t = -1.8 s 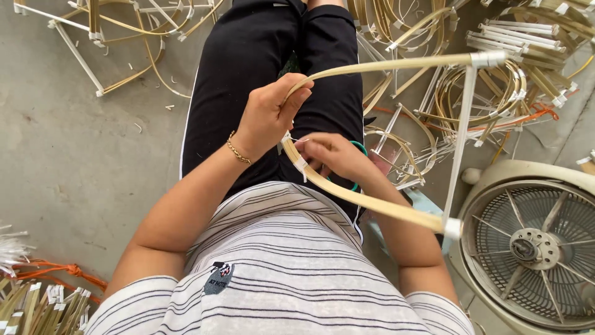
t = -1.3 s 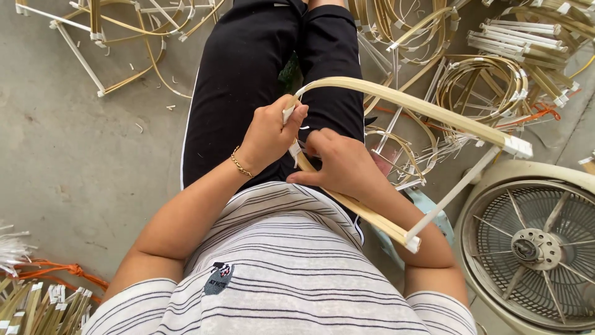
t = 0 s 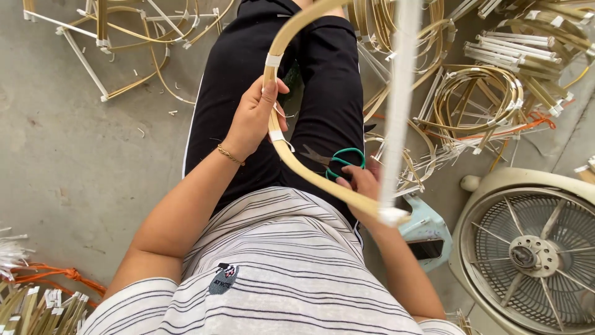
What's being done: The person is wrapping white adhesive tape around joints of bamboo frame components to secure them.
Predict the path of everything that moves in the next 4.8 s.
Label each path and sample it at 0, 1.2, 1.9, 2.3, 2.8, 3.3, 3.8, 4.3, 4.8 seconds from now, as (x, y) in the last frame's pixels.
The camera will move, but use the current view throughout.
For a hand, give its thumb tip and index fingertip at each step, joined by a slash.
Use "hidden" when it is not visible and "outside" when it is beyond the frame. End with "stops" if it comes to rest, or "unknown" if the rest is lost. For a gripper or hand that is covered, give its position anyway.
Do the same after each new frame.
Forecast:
U-shaped bamboo frame with white crossbar: (272, 116) (274, 129) (278, 132) (277, 130) (273, 128) (287, 120) (292, 121) (296, 126) (285, 116)
green-handled scissors: (337, 163) (300, 186) (300, 183) (313, 162) (323, 158) (346, 135) (339, 141) (342, 142) (332, 159)
left hand: (271, 81)/(285, 93) (278, 95)/(294, 106) (283, 98)/(298, 112) (280, 99)/(300, 113) (281, 109)/(302, 106) (286, 122)/(304, 115) (290, 125)/(307, 121) (295, 131)/(312, 129) (287, 116)/(302, 112)
right hand: (340, 180)/(347, 173) (299, 198)/(303, 165) (298, 189)/(301, 163) (302, 170)/(313, 142) (308, 161)/(320, 133) (331, 137)/(338, 115) (330, 143)/(338, 132) (332, 147)/(340, 129) (324, 169)/(328, 142)

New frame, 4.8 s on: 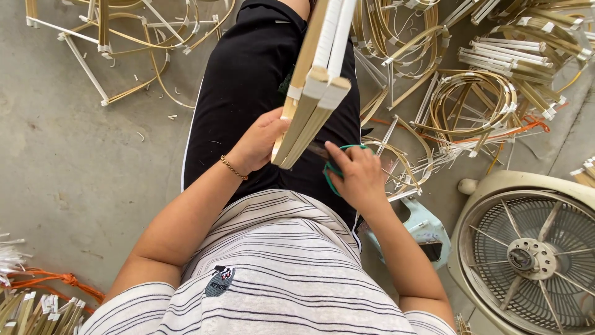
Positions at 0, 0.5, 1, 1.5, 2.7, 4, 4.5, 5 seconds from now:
U-shaped bamboo frame with white crossbar: (287, 119) (286, 127) (284, 185) (283, 149) hidden hidden hidden hidden
U-shaped bamboo frame with white crossbar: hidden hidden hidden hidden (466, 94) (286, 164) (299, 155) (274, 142)
left hand: (290, 119)/(304, 116) (288, 120)/(284, 105) (259, 91)/(259, 65) (205, 56)/(214, 52) (256, 87)/(238, 50) (270, 100)/(277, 98) (275, 100)/(283, 90) (278, 110)/(288, 102)
right hand: (326, 172)/(330, 145) (369, 132)/(382, 109) (354, 151)/(352, 130) (358, 162)/(374, 127) (445, 104)/(443, 91) (308, 192)/(307, 186) (343, 178)/(350, 148) (331, 164)/(320, 154)

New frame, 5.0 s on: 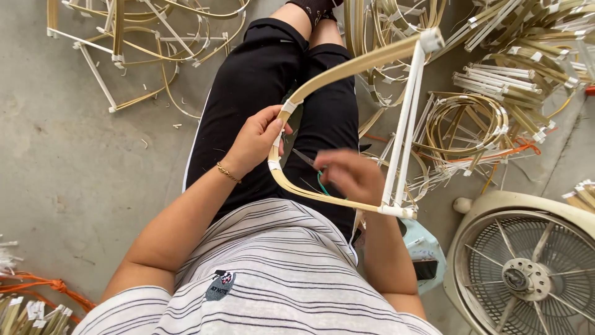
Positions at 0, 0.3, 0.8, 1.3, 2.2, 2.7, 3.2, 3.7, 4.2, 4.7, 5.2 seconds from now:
U-shaped bamboo frame with white crossbar: (276, 149) (280, 141) (283, 147) (281, 140) (279, 133) (283, 130) (282, 130) (285, 123) (285, 112) (299, 120) (306, 110)
left hand: (281, 118)/(292, 111) (290, 132)/(297, 118) (286, 136)/(292, 113) (286, 133)/(293, 116) (283, 138)/(290, 123) (284, 134)/(295, 119) (284, 134)/(291, 115) (283, 132)/(292, 118) (282, 120)/(292, 116) (293, 147)/(294, 119) (288, 151)/(292, 117)
right hand: (332, 171)/(321, 161) (301, 121)/(298, 111) (295, 125)/(292, 132) (301, 116)/(294, 125) (309, 107)/(307, 104) (291, 128)/(287, 130) (288, 130)/(286, 136) (288, 116)/(284, 124) (282, 149)/(280, 136) (288, 145)/(288, 140) (290, 138)/(296, 133)

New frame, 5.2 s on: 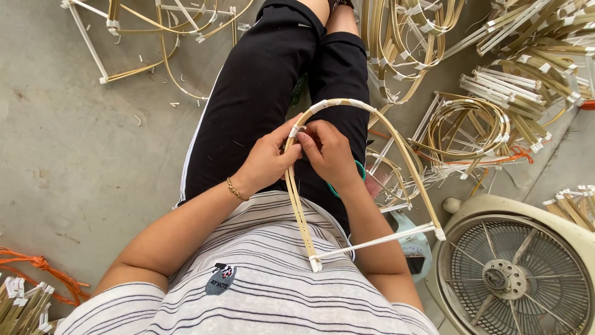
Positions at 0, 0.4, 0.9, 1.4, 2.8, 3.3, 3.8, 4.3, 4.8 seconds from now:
U-shaped bamboo frame with white crossbar: (320, 106) (328, 112) (319, 88) (305, 64) (316, 117) (317, 121) (316, 117) (317, 115) (310, 110)
green-handled scissors: (346, 177) (346, 177) (346, 177) (346, 177) (335, 167) (337, 166) (345, 153) (346, 150) (356, 145)
left hand: (298, 147)/(304, 112) (301, 149)/(309, 112) (301, 134)/(311, 104) (294, 112)/(299, 95) (302, 148)/(315, 122) (305, 151)/(316, 129) (304, 150)/(310, 118) (304, 149)/(310, 120) (302, 145)/(305, 115)
right hand: (301, 134)/(307, 129) (309, 130)/(314, 133) (331, 124)/(331, 124) (317, 131)/(320, 117) (318, 176)/(329, 150) (318, 173)/(330, 151) (325, 155)/(344, 136) (327, 155)/(346, 139) (337, 145)/(360, 134)

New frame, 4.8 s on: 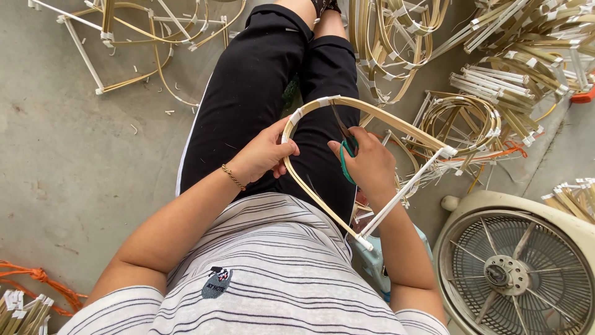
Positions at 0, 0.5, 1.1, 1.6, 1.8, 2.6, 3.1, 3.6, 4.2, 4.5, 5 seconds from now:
U-shaped bamboo frame with white crossbar: (301, 112) (299, 112) (277, 110) (288, 183) (291, 189) hidden hidden hidden hidden hidden hidden
U-shaped bamboo frame with white crossbar: hidden hidden hidden hidden hidden hidden hidden (379, 123) (334, 162) (303, 170) (308, 178)
green-handled scissors: (347, 143) (346, 143) (340, 176) stops
left hand: (295, 147)/(297, 116) (295, 146)/(295, 113) (294, 121)/(285, 105) (278, 103)/(276, 73) (270, 104)/(272, 80) (242, 72)/(215, 28) (255, 90)/(241, 55) (269, 90)/(265, 71) (290, 72)/(315, 92) (264, 65)/(276, 93) (260, 77)/(277, 105)
right hand: (329, 145)/(351, 133) (331, 144)/(351, 135) (344, 151)/(356, 127) (359, 143)/(353, 141) (355, 152)/(351, 150) (367, 138)/(370, 122) (357, 102)/(375, 90) (377, 140)/(375, 128) (316, 163)/(318, 147) (382, 148)/(405, 127) (380, 148)/(373, 128)

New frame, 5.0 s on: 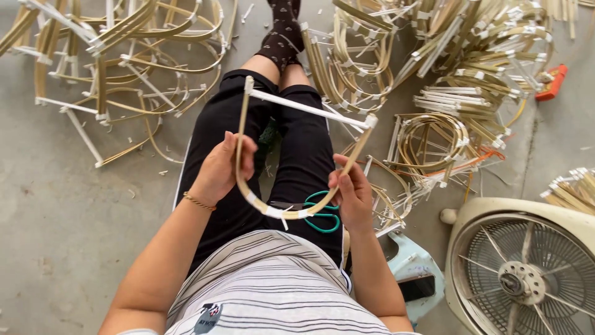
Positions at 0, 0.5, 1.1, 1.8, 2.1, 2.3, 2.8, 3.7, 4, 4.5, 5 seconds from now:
U-shaped bamboo frame with white crossbar: (284, 214) (283, 199) (284, 205) (281, 198) (277, 192) (263, 209) (268, 221) (280, 207) (265, 201) (264, 195) (265, 190)
left hand: (228, 133)/(246, 153) (252, 153)/(255, 148) (253, 157)/(258, 155) (258, 159)/(263, 160) (253, 150)/(256, 150) (256, 142)/(257, 151) (284, 160)/(281, 171) (277, 146)/(278, 153) (284, 136)/(284, 139) (262, 132)/(279, 138) (269, 136)/(276, 128)
right hand: (346, 176)/(336, 159) (320, 201)/(326, 176) (324, 195)/(331, 170) (322, 200)/(329, 175) (336, 201)/(339, 176) (353, 199)/(324, 192) (268, 220)/(259, 213) (304, 163)/(302, 170) (279, 215)/(269, 199) (277, 202)/(272, 204) (292, 175)/(287, 173)

